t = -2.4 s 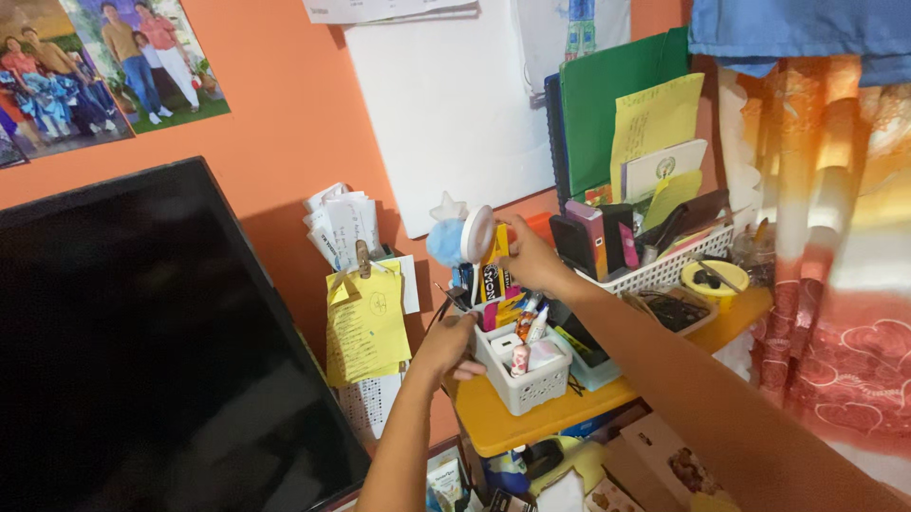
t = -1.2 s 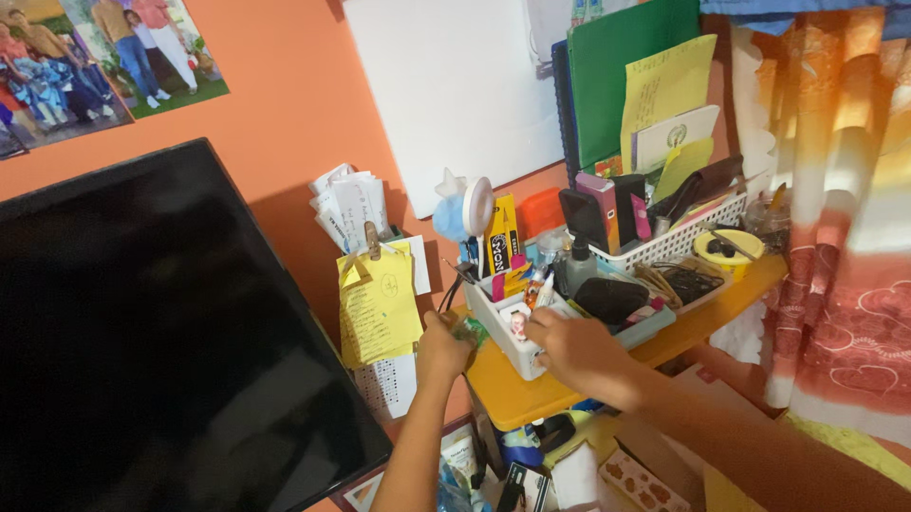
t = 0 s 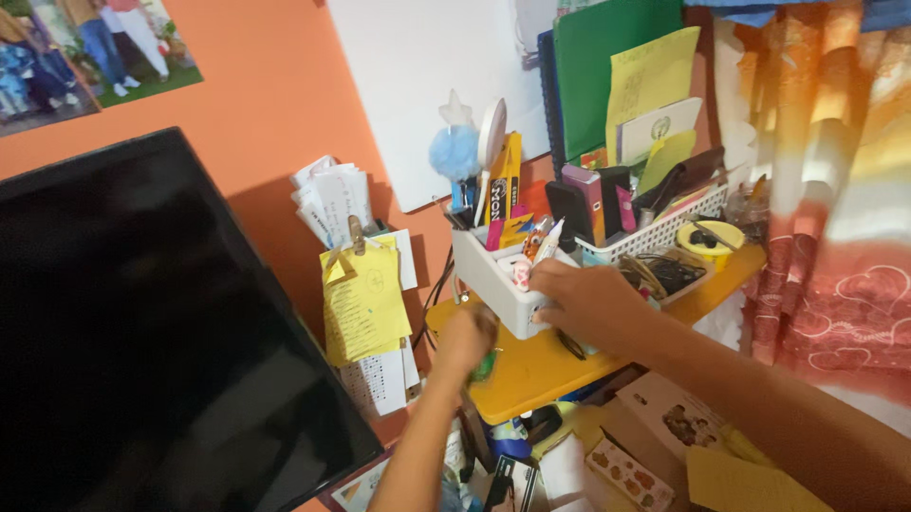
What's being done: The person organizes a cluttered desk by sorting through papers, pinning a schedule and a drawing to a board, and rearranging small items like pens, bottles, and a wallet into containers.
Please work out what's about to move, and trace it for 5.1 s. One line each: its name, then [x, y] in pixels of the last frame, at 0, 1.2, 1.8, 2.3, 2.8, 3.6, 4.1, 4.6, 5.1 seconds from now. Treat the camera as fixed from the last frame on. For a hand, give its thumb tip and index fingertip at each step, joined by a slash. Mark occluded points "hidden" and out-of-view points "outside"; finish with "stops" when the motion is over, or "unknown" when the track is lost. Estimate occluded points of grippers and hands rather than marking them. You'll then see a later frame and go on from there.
white desk organizer: [510, 289] [512, 315] [509, 330] [526, 334] stops
small metal clips: hidden hidden [458, 301] [541, 296] [648, 300] [713, 299] [695, 304] [701, 305] [706, 305]
left hand: [487, 318]/[489, 317] [458, 311]/[462, 309] [456, 302]/[464, 297] [531, 297]/[544, 285] [634, 302]/[648, 285] [694, 296]/[697, 291] [684, 305]/[693, 292] [693, 303]/[700, 289] [696, 304]/[703, 306]
right hand: [540, 319]/[538, 289] [534, 352]/[531, 325] [527, 362]/[519, 333] [572, 306]/[556, 289] [649, 311]/[651, 297] [726, 313]/[722, 291] [717, 312]/[702, 301] stops

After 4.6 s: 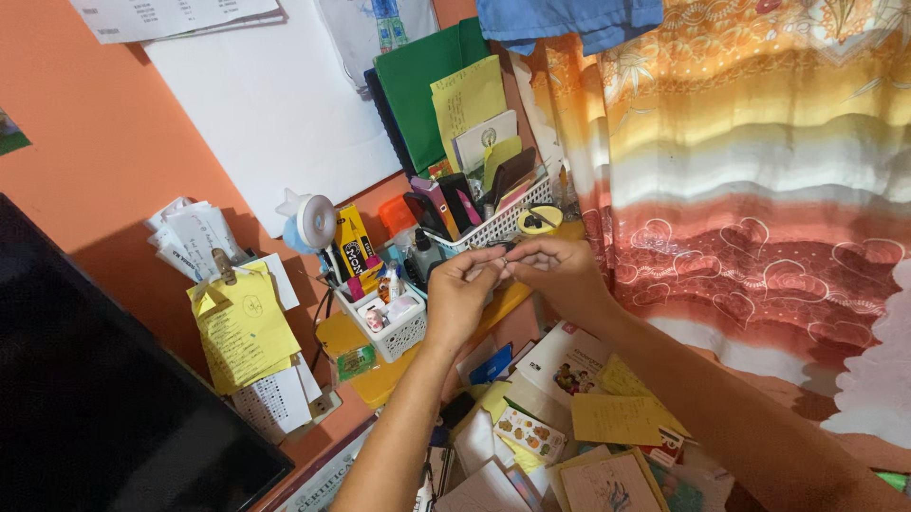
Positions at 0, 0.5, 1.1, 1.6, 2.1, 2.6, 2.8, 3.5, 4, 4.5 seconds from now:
small glass jar with pencil: [568, 198] [568, 198] [568, 198] [568, 198] [569, 195] [571, 193] [572, 190] [582, 209] [550, 258] [467, 292]
left hand: [497, 263]/[504, 252] [493, 262]/[501, 263] [489, 262]/[486, 259] [479, 256]/[498, 259] [513, 249]/[525, 252] [531, 268]/[535, 247] [531, 265]/[534, 247] [537, 264]/[547, 252] [532, 242]/[544, 227] [438, 278]/[453, 254]
right hand: [514, 269]/[509, 258] [513, 267]/[506, 257] [504, 272]/[496, 263] [486, 281]/[488, 271] [556, 219]/[556, 207] [560, 210]/[572, 188] [566, 205]/[585, 183] [575, 226]/[589, 194] [560, 289]/[549, 240] [465, 314]/[446, 266]

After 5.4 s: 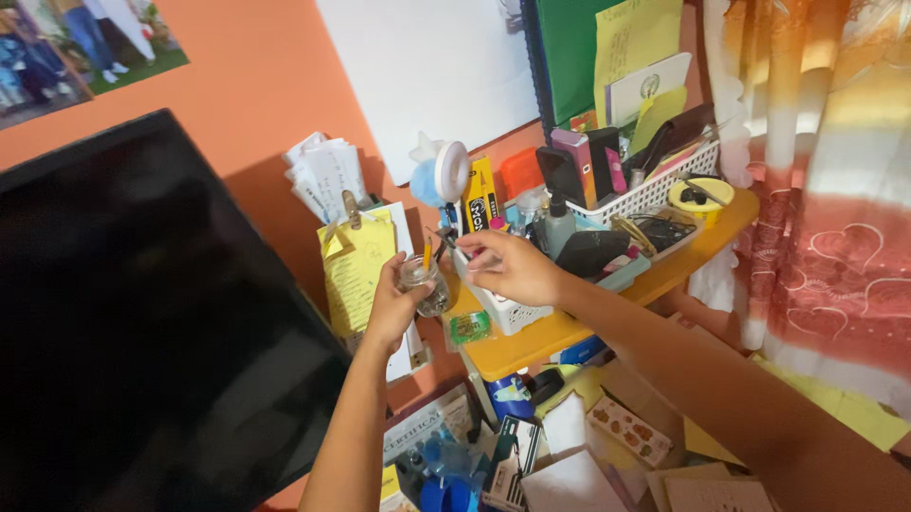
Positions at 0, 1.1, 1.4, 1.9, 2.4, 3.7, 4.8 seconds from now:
bundle of yellow and white papers: [359, 277] [359, 277] [359, 277] [373, 274] [381, 273] [396, 189] [379, 233]
left hand: [431, 285]/[407, 254] [443, 271]/[410, 241] [422, 272]/[410, 258] [347, 259]/[327, 250] [349, 260]/[339, 255] [351, 147]/[341, 130] [344, 188]/[336, 172]
right hand: [470, 279]/[459, 245] [459, 266]/[448, 246] [428, 252]/[413, 230] [351, 217]/[339, 189] [353, 195]/[353, 189] [395, 139]/[444, 61] [376, 177]/[365, 154]

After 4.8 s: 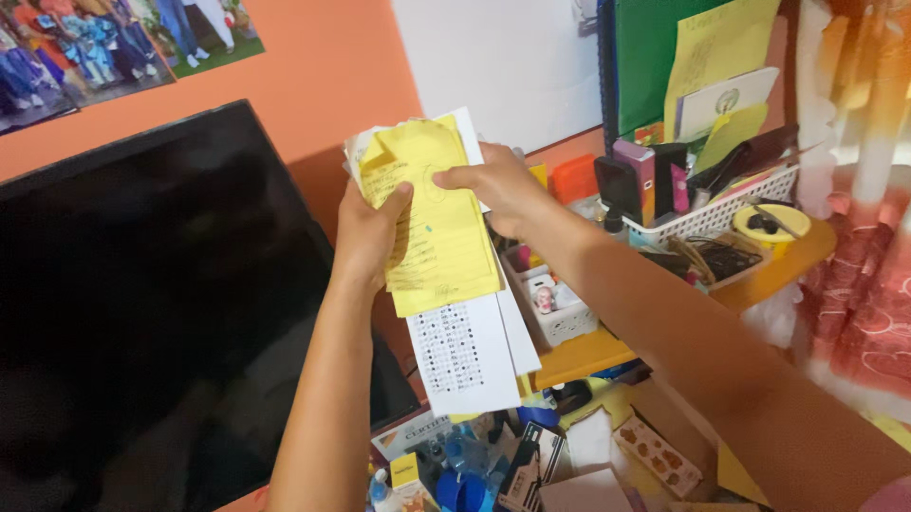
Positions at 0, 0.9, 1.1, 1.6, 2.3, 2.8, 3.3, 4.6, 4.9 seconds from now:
bundle of yellow and white papers: [436, 235] [417, 283] [423, 279] [427, 275] stops
left hand: [405, 186]/[398, 169] [387, 274]/[378, 264] [389, 265]/[379, 253] [388, 250]/[373, 239] [392, 243]/[376, 234] [393, 242]/[381, 238] [408, 252]/[358, 242] [635, 301]/[616, 252] [628, 281]/[628, 253]
right hand: [438, 178]/[427, 153] [433, 250]/[429, 245] [436, 239]/[426, 238] [416, 234]/[415, 206] [389, 202]/[395, 195] [407, 216]/[409, 205] [409, 236]/[409, 195] [701, 291]/[706, 254] [658, 283]/[656, 245]

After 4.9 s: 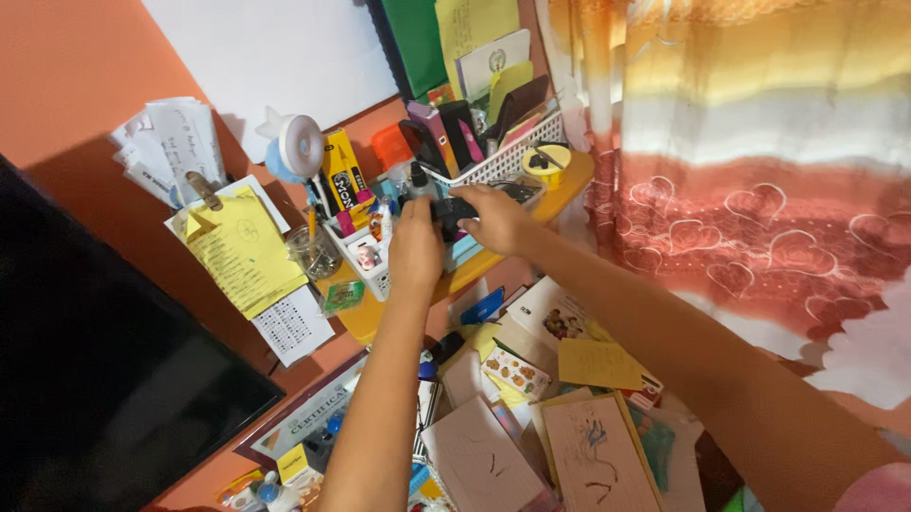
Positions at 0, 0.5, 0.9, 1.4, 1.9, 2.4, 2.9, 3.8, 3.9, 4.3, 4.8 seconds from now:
black wallet: [451, 213] [453, 172] [457, 144] [420, 194] [420, 200] [428, 205] [434, 204] [448, 213] stops
left hand: [436, 226]/[429, 201] [435, 189]/[426, 168] [458, 200]/[427, 178] [456, 236]/[450, 231] [446, 237]/[439, 230] [445, 241]/[440, 236] [448, 243]/[433, 216] [478, 245]/[468, 207] [501, 262]/[503, 238] [547, 333]/[544, 314] [560, 364]/[554, 345]
right hand: [461, 223]/[452, 190] [471, 164]/[470, 146] [479, 150]/[484, 126] [446, 209]/[450, 187] [446, 213]/[443, 190] [451, 201]/[434, 181] [457, 199]/[439, 176] [514, 200]/[509, 186] [543, 224]/[526, 213] [578, 273]/[564, 252] [582, 336]/[581, 333]

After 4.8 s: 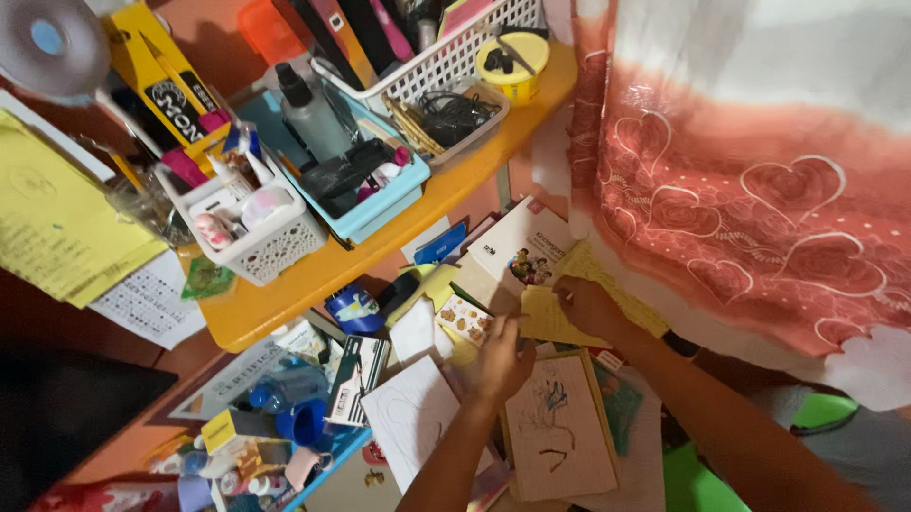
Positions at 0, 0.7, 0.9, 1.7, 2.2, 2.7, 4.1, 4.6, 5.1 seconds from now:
stack of notebooks: [416, 421] [416, 421] [416, 421] [433, 416] [437, 458] [439, 457] [439, 392] [514, 282] [526, 268]
left hand: [529, 342]/[524, 317] [448, 391]/[433, 362] [437, 418]/[412, 385] [424, 424]/[413, 424] [435, 486]/[425, 458] [447, 506]/[396, 445] [425, 402]/[436, 373] [500, 294]/[502, 296] [511, 278]/[517, 278]
right hand: [560, 297]/[558, 292] [469, 361]/[460, 345] [465, 375]/[461, 358] [457, 391]/[461, 383] [460, 429]/[457, 428] [478, 455]/[461, 416] [486, 387]/[483, 347] [550, 296]/[551, 278] [557, 273]/[553, 269]

